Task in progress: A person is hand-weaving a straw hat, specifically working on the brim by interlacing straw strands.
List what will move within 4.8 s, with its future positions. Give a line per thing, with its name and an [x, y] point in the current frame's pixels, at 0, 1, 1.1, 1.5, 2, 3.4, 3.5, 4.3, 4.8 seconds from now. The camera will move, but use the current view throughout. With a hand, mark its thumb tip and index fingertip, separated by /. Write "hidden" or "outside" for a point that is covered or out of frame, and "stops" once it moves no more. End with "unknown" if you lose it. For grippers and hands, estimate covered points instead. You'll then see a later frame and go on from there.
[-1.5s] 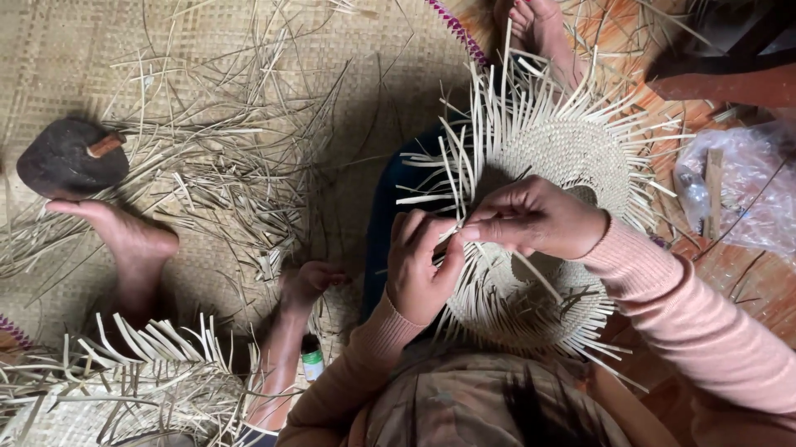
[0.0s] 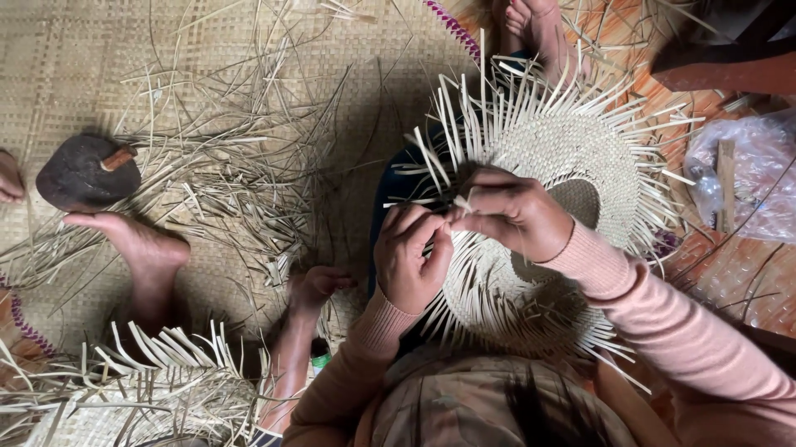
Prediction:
partly woven straw hat: [542, 223] [531, 216] [531, 215] [524, 211] [514, 212] [492, 214] [492, 217] [526, 195] [520, 195]
left hand: [445, 223]/[449, 235] [433, 197]/[432, 200] [434, 197]/[433, 201] [424, 194]/[428, 204] [425, 195]/[420, 203] [422, 201]/[417, 192] [427, 203]/[427, 192] [417, 202]/[411, 201] [395, 187]/[392, 190]
right hand: [457, 226]/[454, 217] [432, 182]/[434, 172] [437, 183]/[436, 177] [435, 211]/[434, 214] [420, 187]/[428, 173] [469, 223]/[468, 212] [454, 202]/[450, 187] [386, 222]/[393, 226] [384, 237]/[380, 236]

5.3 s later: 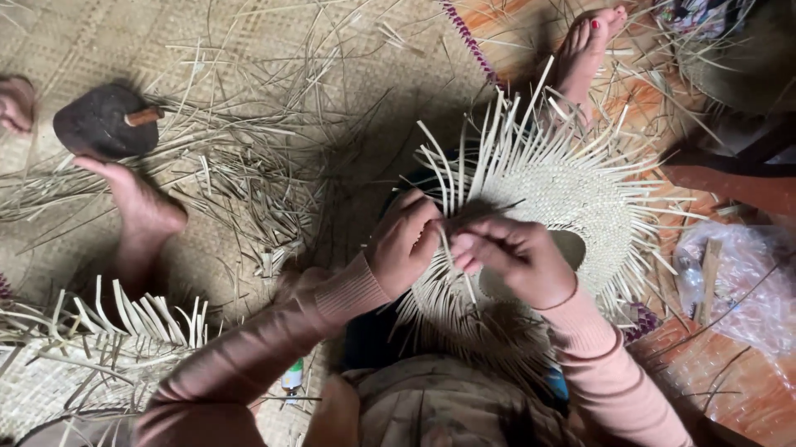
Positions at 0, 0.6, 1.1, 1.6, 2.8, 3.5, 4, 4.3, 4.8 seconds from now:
left hand: [436, 223]/[433, 230] [456, 232]/[456, 243] [458, 239]/[457, 244] [452, 229]/[451, 240] [466, 225]/[461, 232] [464, 213]/[453, 224] [462, 227]/[458, 230] [459, 220]/[456, 230] [464, 228]/[457, 232]
right hand: [468, 243]/[460, 239] [463, 251]/[464, 246] [475, 239]/[472, 236] [485, 218]/[493, 213] [473, 214]/[479, 198] [464, 241]/[462, 244] [468, 216]/[478, 206] [466, 225]/[473, 221] [490, 230]/[480, 233]

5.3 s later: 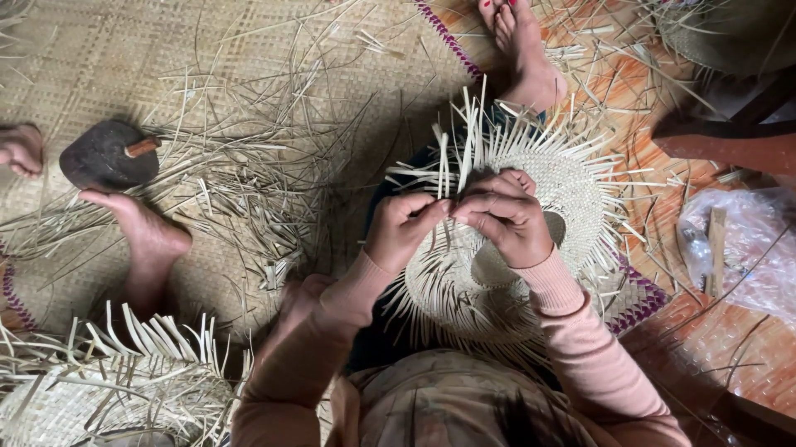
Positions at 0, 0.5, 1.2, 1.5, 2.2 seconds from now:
left hand: [448, 205]/[436, 230] [426, 204]/[428, 197] [397, 205]/[399, 195] [427, 195]/[426, 177] [412, 195]/[416, 192]
right hand: [455, 217]/[455, 216] [441, 209]/[445, 206] [450, 208]/[456, 200] [457, 204]/[462, 203] [439, 183]/[420, 183]

